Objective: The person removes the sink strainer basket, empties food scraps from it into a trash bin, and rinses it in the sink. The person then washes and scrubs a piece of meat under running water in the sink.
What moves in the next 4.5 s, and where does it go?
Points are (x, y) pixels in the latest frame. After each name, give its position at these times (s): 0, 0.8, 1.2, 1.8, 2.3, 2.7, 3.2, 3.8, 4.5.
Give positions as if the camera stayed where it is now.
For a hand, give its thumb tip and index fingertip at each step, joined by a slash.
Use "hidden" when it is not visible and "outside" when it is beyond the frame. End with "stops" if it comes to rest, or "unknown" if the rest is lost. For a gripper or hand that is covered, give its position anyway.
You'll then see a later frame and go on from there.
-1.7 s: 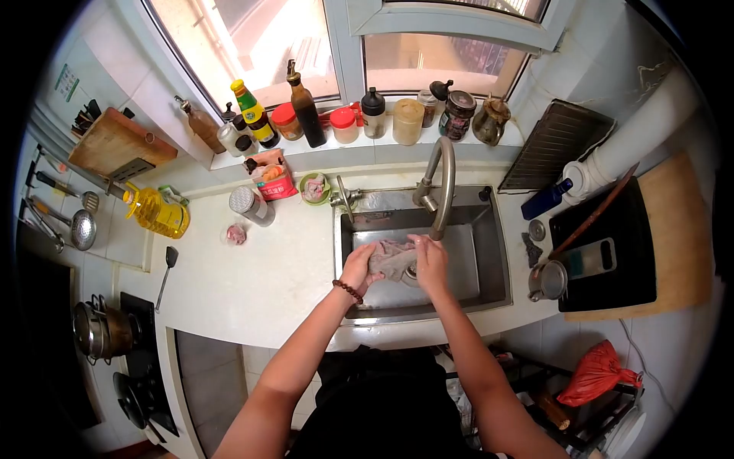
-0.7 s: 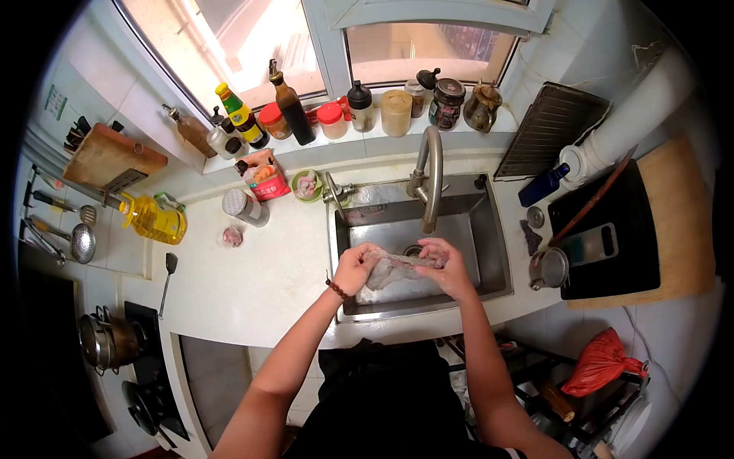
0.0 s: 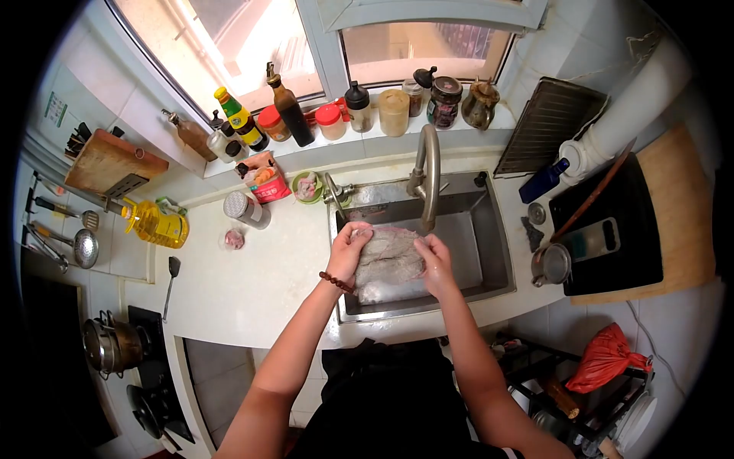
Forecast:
grey dishcloth: (389, 257) (395, 276) (398, 284) (382, 235) (380, 246) (385, 253) (384, 251) (382, 249) hidden
left hand: (366, 226)/(374, 228) (406, 228)/(405, 241) (397, 235)/(396, 248) (363, 207)/(364, 220) (374, 242)/(376, 230) (389, 246)/(389, 243) (385, 226)/(387, 238) (362, 236)/(367, 226) (369, 220)/(377, 235)
right hand: (409, 247)/(409, 248) (412, 227)/(409, 241) (405, 226)/(404, 239) (391, 243)/(388, 244) (394, 245)/(393, 244) (397, 236)/(397, 239) (393, 225)/(393, 243) (390, 237)/(394, 225) (374, 228)/(375, 242)

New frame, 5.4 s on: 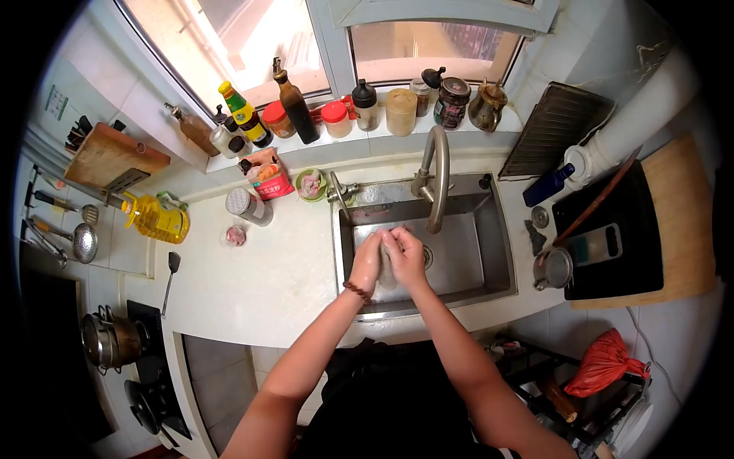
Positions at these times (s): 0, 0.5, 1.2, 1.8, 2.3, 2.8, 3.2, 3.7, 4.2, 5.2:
grey dishcloth: (387, 264) (393, 262) (403, 260) (401, 267) (400, 258) (403, 251) (418, 276) (421, 253) hidden hidden
left hand: (381, 239)/(389, 235) (386, 225)/(388, 242) (392, 265)/(387, 258) (400, 255)/(397, 268) (397, 261)/(391, 262) (410, 271)/(414, 252) (410, 265)/(420, 257) (411, 256)/(414, 244) (427, 245)/(428, 238) (419, 249)/(417, 247)
right hand: (385, 234)/(388, 244) (389, 233)/(390, 248) (421, 245)/(419, 237) (411, 256)/(417, 240) (410, 268)/(409, 256) (403, 261)/(400, 237) (412, 277)/(402, 265) (417, 262)/(420, 255) (426, 256)/(431, 248) (439, 233)/(440, 232)

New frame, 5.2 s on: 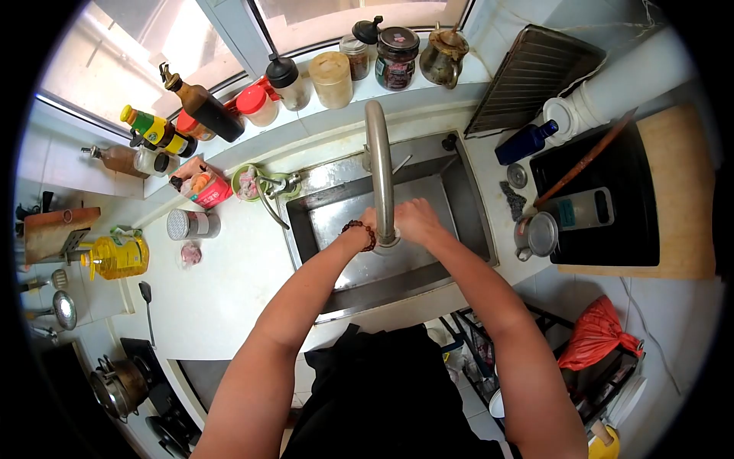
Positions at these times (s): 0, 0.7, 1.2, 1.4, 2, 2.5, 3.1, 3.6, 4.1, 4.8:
grey dishcloth: hidden hidden (373, 222) (371, 225) (375, 228) (376, 227) (398, 223) (379, 225) (366, 236) hidden
left hand: (382, 232)/(379, 229) (391, 232)/(387, 233) (380, 227)/(375, 220) (376, 232)/(370, 223) (377, 235)/(375, 225) (385, 237)/(383, 226) (399, 235)/(388, 221) (379, 240)/(374, 230) (360, 239)/(361, 230) (385, 239)/(380, 219)
right hand: (399, 221)/(400, 220) (391, 216)/(396, 216) (414, 181)/(408, 158) (421, 178)/(413, 151) (412, 196)/(415, 166) (416, 192)/(411, 165) (414, 192)/(410, 166) (378, 216)/(378, 223) (361, 225)/(366, 227) (381, 216)/(383, 221)

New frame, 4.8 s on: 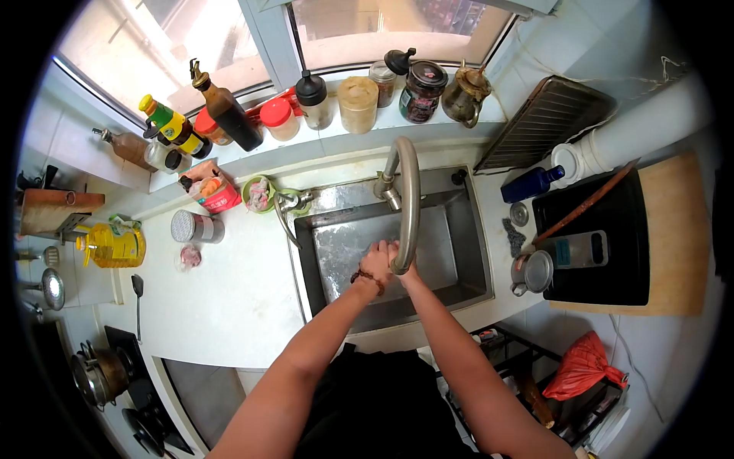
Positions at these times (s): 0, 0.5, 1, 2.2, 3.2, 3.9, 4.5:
left hand: (390, 266)/(387, 247) (384, 258)/(388, 245) (396, 266)/(389, 263) (379, 268)/(374, 273) (399, 247)/(397, 259) (390, 285)/(395, 260) (383, 268)/(385, 256)
right hand: (388, 244)/(389, 248) (375, 265)/(372, 260) (388, 270)/(394, 261) (391, 257)/(389, 255) (400, 244)/(388, 247) (396, 253)/(392, 264) (391, 250)/(384, 250)

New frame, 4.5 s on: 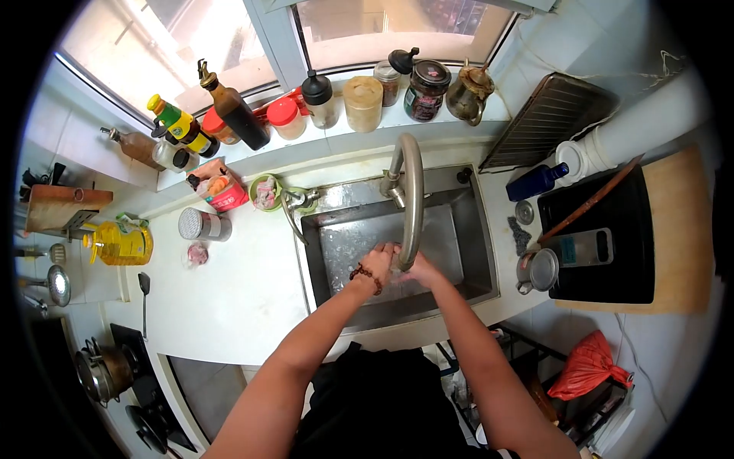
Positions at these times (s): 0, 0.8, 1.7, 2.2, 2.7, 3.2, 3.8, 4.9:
grey dishcloth: (396, 269) (385, 271) (386, 276) (390, 282) (399, 291) hidden hidden (388, 268)
left hand: (388, 266)/(390, 253) (385, 281)/(376, 265) (377, 262)/(375, 267) (385, 285)/(390, 275) (392, 284)/(395, 277) (382, 258)/(381, 254) (387, 271)/(383, 265) (386, 266)/(383, 262)
right hand: (396, 247)/(390, 248) (427, 170)/(421, 173) (402, 286)/(396, 272) (407, 282)/(390, 277) (383, 294)/(375, 282) (380, 270)/(380, 261) (389, 269)/(391, 256) (393, 269)/(395, 261)

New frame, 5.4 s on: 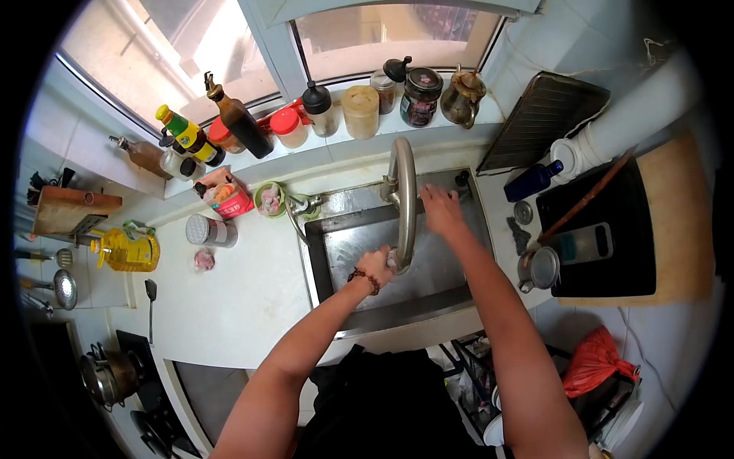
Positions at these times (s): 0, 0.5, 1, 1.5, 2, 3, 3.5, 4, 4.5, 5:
left hand: (394, 268)/(387, 255) (401, 266)/(395, 253) (387, 254)/(383, 251) (399, 263)/(391, 247) (404, 258)/(399, 253) (375, 250)/(376, 240) (392, 256)/(390, 253) (396, 249)/(399, 241) (379, 255)/(375, 253) (398, 255)/(395, 246)
right hand: (432, 214)/(424, 190) (418, 229)/(424, 207) (383, 240)/(387, 248) (389, 236)/(393, 242) (418, 231)/(413, 237) (375, 250)/(382, 244) (393, 252)/(397, 243) (389, 266)/(392, 260) (387, 259)/(390, 251) (401, 259)/(398, 247)

